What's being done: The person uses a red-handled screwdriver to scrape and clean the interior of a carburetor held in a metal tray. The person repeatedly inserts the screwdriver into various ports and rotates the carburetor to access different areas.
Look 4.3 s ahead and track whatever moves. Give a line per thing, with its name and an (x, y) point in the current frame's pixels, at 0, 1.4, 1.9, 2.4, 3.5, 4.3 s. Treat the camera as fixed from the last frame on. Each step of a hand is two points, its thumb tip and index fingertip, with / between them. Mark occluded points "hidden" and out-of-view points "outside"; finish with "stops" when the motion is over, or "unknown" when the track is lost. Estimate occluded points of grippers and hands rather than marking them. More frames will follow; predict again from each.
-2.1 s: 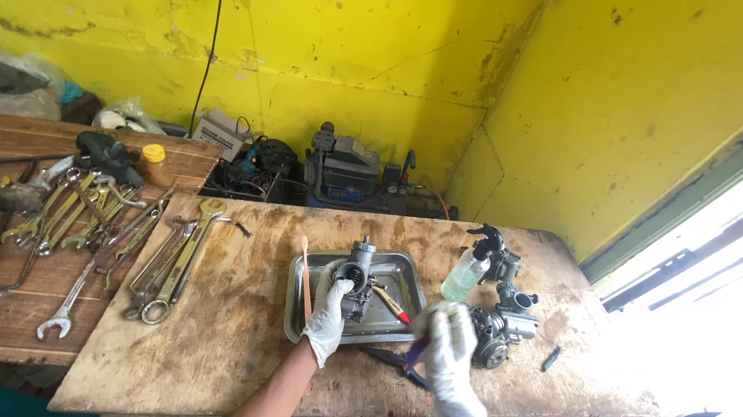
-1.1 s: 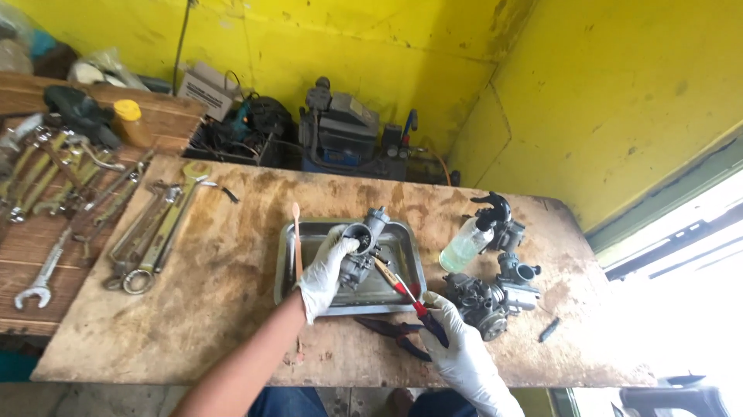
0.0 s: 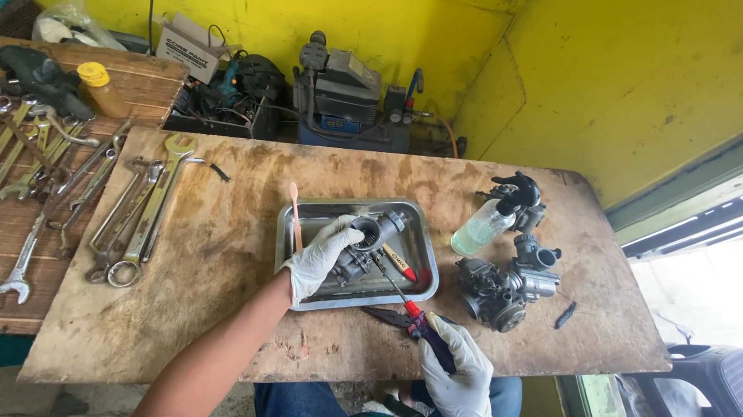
right hand: (425, 338)/(430, 318) (421, 347)/(434, 334) (416, 348)/(433, 327) (417, 342)/(434, 323) (414, 344)/(419, 327) (418, 341)/(419, 329)

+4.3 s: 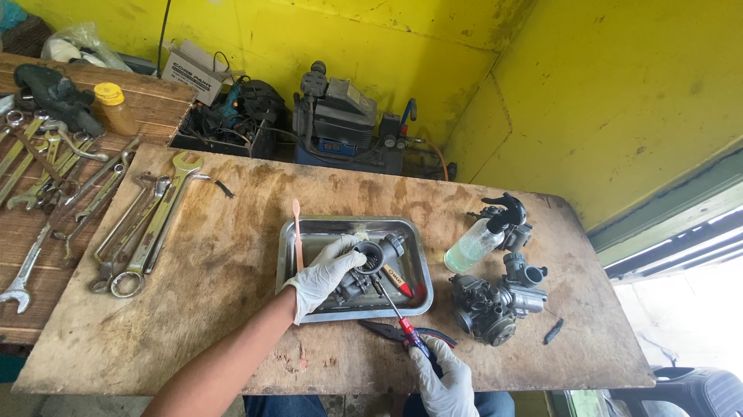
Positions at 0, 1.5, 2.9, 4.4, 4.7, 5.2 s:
left hand: (365, 257)/(372, 243) (365, 260)/(373, 243) (367, 264)/(374, 256) (371, 266)/(376, 261) stops
right hand: (414, 351)/(415, 340) (412, 360)/(419, 343) (405, 365)/(407, 355) (408, 363)/(416, 353) (409, 365)/(411, 349) (410, 366)/(412, 348)

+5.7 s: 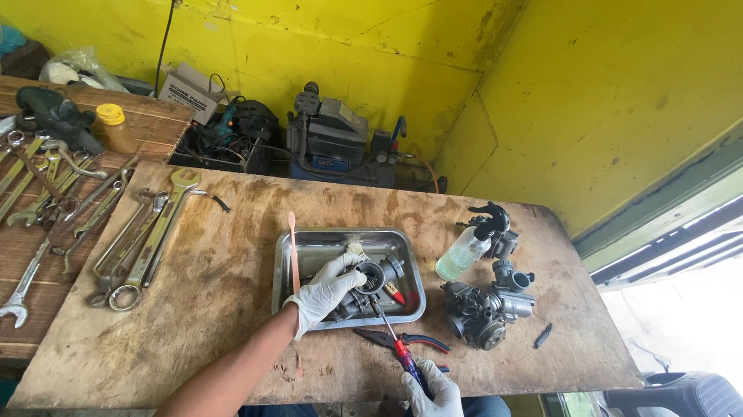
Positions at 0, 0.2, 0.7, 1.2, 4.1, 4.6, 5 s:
right hand: (404, 372)/(404, 363) (403, 375)/(408, 359) (408, 374)/(419, 353) (412, 368)/(419, 349) (426, 377)/(427, 364) (426, 375)/(427, 362) (436, 367)/(427, 369)

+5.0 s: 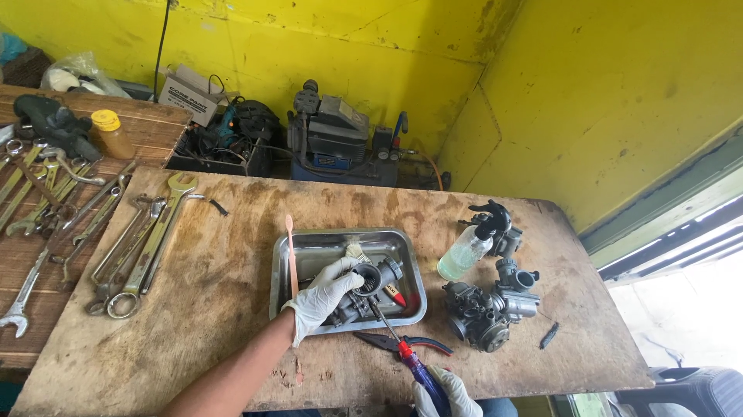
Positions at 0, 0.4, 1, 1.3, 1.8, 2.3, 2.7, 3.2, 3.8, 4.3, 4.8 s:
grey metal carburetor: (366, 285) (365, 285) (366, 287) (367, 287) (363, 285) (350, 269) (351, 272) (353, 275) stops
screwdriver with red and purple handle: (406, 350) (406, 350) (407, 351) (404, 352) (416, 345) (436, 278) (411, 267) (408, 267) (405, 265) (398, 257) (398, 258)
left hand: (362, 278)/(369, 271) (362, 277)/(369, 272) (365, 280)/(370, 275) (362, 280)/(370, 274) (355, 265)/(369, 268) (326, 245)/(350, 266) (331, 247)/(359, 267) (338, 249)/(352, 269) (337, 252)/(365, 275) (339, 254)/(355, 270) (342, 255)/(355, 270)
right hand: (439, 369)/(429, 370) (436, 367)/(430, 370) (413, 381)/(422, 371) (417, 385)/(430, 371) (434, 377)/(441, 364) (465, 277)/(461, 273) (433, 264)/(432, 259) (428, 265)/(432, 262) (428, 266)/(458, 213) (419, 264)/(439, 217) (420, 264)/(436, 217)

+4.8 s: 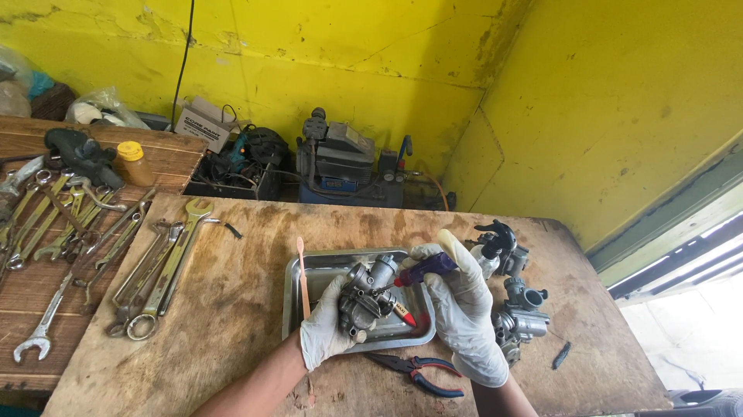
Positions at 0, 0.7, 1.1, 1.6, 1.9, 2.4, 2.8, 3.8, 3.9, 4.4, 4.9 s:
left hand: (354, 275)/(366, 289) (350, 274)/(366, 289) (352, 274)/(376, 294) (351, 273)/(384, 294) (358, 277)/(382, 295) (358, 277)/(380, 295) (360, 277)/(371, 291) (353, 273)/(380, 294) (352, 274)/(385, 299) (354, 274)/(374, 292) (354, 275)/(381, 297)
right hand: (430, 282)/(444, 237) (429, 278)/(434, 241) (418, 281)/(431, 246) (423, 281)/(426, 252) (438, 274)/(445, 248) (441, 274)/(449, 249) (436, 274)/(445, 250) (439, 279)/(443, 247) (425, 280)/(442, 255) (422, 282)/(445, 249) (424, 285)/(438, 255)

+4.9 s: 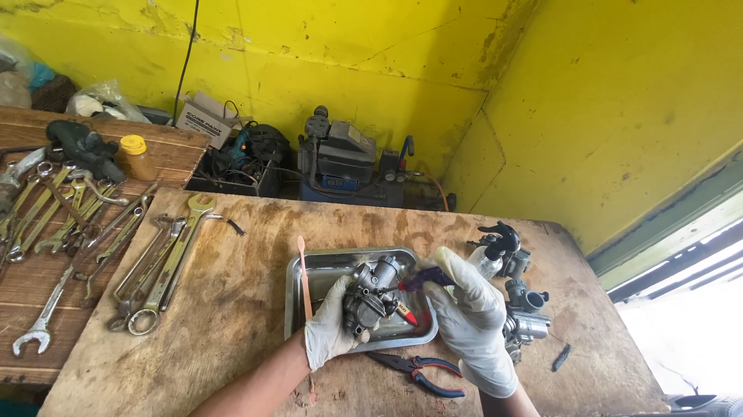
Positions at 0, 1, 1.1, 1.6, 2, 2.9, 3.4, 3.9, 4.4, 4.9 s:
screwdriver with red and purple handle: (412, 283) (413, 319) (430, 314) (428, 292) (430, 278) (425, 277) (426, 278) (420, 280) (419, 279) (422, 273)
right hand: (429, 284)/(444, 254) (429, 323)/(431, 332) (437, 314)/(441, 328) (439, 309)/(434, 285) (444, 290)/(453, 278) (452, 279)/(468, 244) (455, 279)/(471, 245) (450, 285)/(466, 241) (444, 283)/(460, 255) (455, 279)/(466, 243)

